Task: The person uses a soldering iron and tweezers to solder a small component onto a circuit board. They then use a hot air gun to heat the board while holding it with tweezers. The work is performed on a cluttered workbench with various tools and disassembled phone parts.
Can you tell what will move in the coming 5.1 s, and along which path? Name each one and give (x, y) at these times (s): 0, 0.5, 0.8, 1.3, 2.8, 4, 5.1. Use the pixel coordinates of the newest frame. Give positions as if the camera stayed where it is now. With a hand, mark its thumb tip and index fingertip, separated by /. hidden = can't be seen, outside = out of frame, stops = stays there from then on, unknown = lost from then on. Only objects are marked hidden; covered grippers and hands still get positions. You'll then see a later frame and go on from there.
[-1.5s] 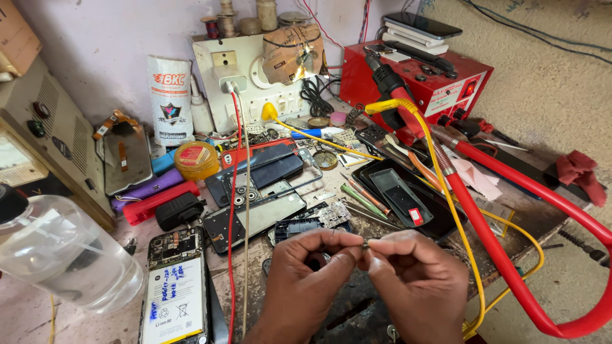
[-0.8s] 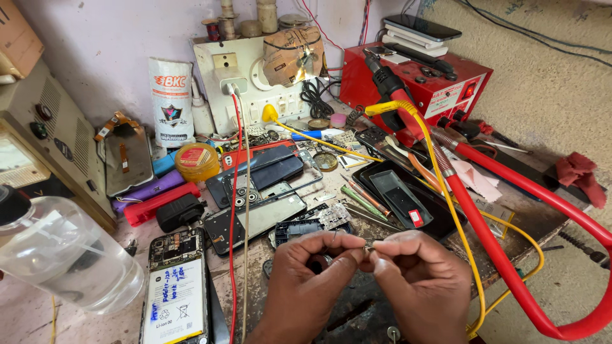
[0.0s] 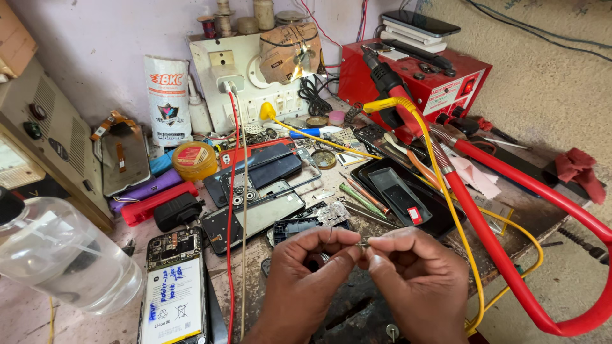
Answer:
yellow soldering iron: (375, 106) (375, 106) (375, 106) (375, 106) (375, 106) (379, 95) (444, 187)
left hand: (356, 254)/(358, 244) (354, 251)/(354, 234) (355, 252)/(354, 233) (355, 258)/(354, 241) (317, 204)/(313, 209) (321, 156)/(325, 158) (325, 146)/(323, 153)
right hand: (374, 257)/(375, 247) (372, 258)/(374, 248) (373, 258)/(375, 248) (382, 254)/(379, 244) (369, 240)/(368, 214) (372, 98)/(373, 93) (451, 199)/(461, 190)

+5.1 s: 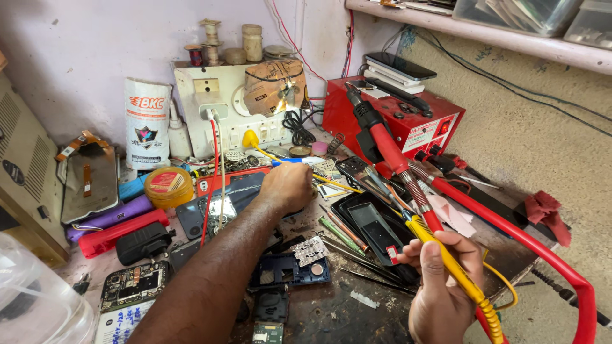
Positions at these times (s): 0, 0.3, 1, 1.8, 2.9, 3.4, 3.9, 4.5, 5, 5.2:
yellow soldering iron: (426, 236) (428, 235) (477, 286) (407, 278) (405, 278) (403, 279) (403, 281) (393, 284) (398, 282) (398, 282)
left hand: (307, 180)/(304, 186) (307, 185)/(303, 185) (329, 331)/(318, 324) (313, 327)/(310, 328) (316, 324)/(311, 329) (317, 325)/(311, 329) (311, 333)/(305, 331) (314, 324)/(308, 326) stops
right hand: (432, 245)/(441, 235) (437, 245)/(444, 229) (507, 270)/(478, 279) (433, 256)/(419, 261) (431, 252)/(417, 261) (428, 254)/(414, 263) (430, 257)/(417, 262) (415, 259)/(406, 265) (424, 260)/(413, 263) (424, 260)/(413, 263)

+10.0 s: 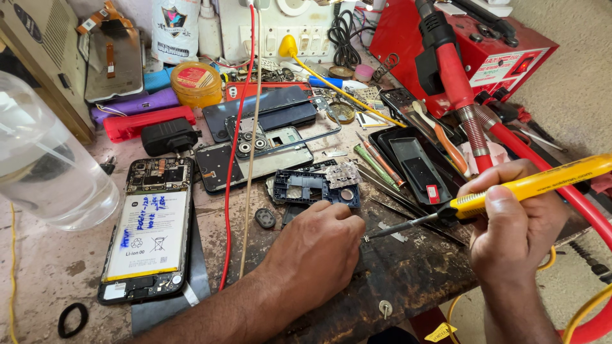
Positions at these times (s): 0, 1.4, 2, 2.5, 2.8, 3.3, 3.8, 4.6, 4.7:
yellow soldering iron: (471, 205) (471, 205) (474, 204) (473, 201) (472, 202) (530, 205) (485, 211) (578, 236) outside
black tweezers: (406, 216) (406, 216) (406, 216) (406, 216) (406, 216) (406, 216) (406, 216) (452, 208) (457, 210)
small maroon spool of solder wire: hidden hidden hidden hidden hidden hidden (273, 194) (254, 201) (254, 201)
left hand: (356, 239)/(346, 246) (359, 240)/(350, 243) (360, 243)/(351, 246) (362, 241)/(351, 245) (361, 241)/(352, 245) (364, 228)/(354, 229) (283, 208)/(276, 175) (257, 222)/(258, 147) (308, 215)/(304, 153)
right hand: (498, 194)/(477, 191) (499, 191)/(477, 194) (501, 191)/(480, 192) (498, 190)/(479, 192) (499, 187)/(478, 191) (569, 199)/(541, 197) (441, 239)/(470, 215) (505, 241)/(571, 230) (506, 245)/(578, 228)

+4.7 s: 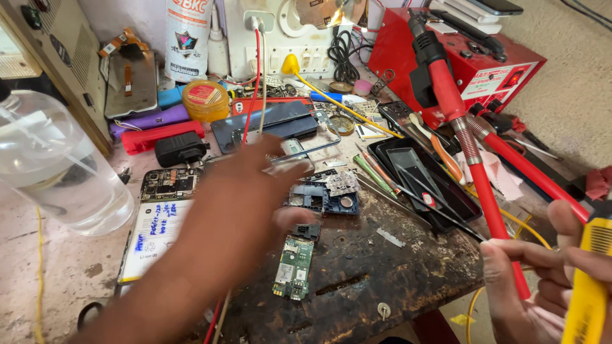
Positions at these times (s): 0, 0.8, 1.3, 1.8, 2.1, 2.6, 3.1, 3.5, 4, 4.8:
yellow soldering iron: (597, 250) (406, 208) (416, 209) (525, 215) (534, 232) (472, 222) (450, 215) (447, 213) (453, 213) (454, 212)
black tweezers: (447, 212) (326, 201) (333, 222) (339, 225) (340, 225) (338, 222) stops
left hand: (311, 218)/(307, 162) (347, 214)/(344, 212) (361, 232)/(345, 227) (364, 237)/(355, 228) (368, 236)/(359, 228) (364, 236)/(354, 230) stops
right hand: (497, 247)/(561, 229) (384, 249)/(395, 213) (385, 255)/(406, 216) (536, 233)/(540, 221) (565, 240)/(538, 237) (493, 210)/(490, 210) (459, 198)/(460, 199) (456, 199)/(458, 197) (465, 198)/(466, 195) (466, 196)/(465, 201)

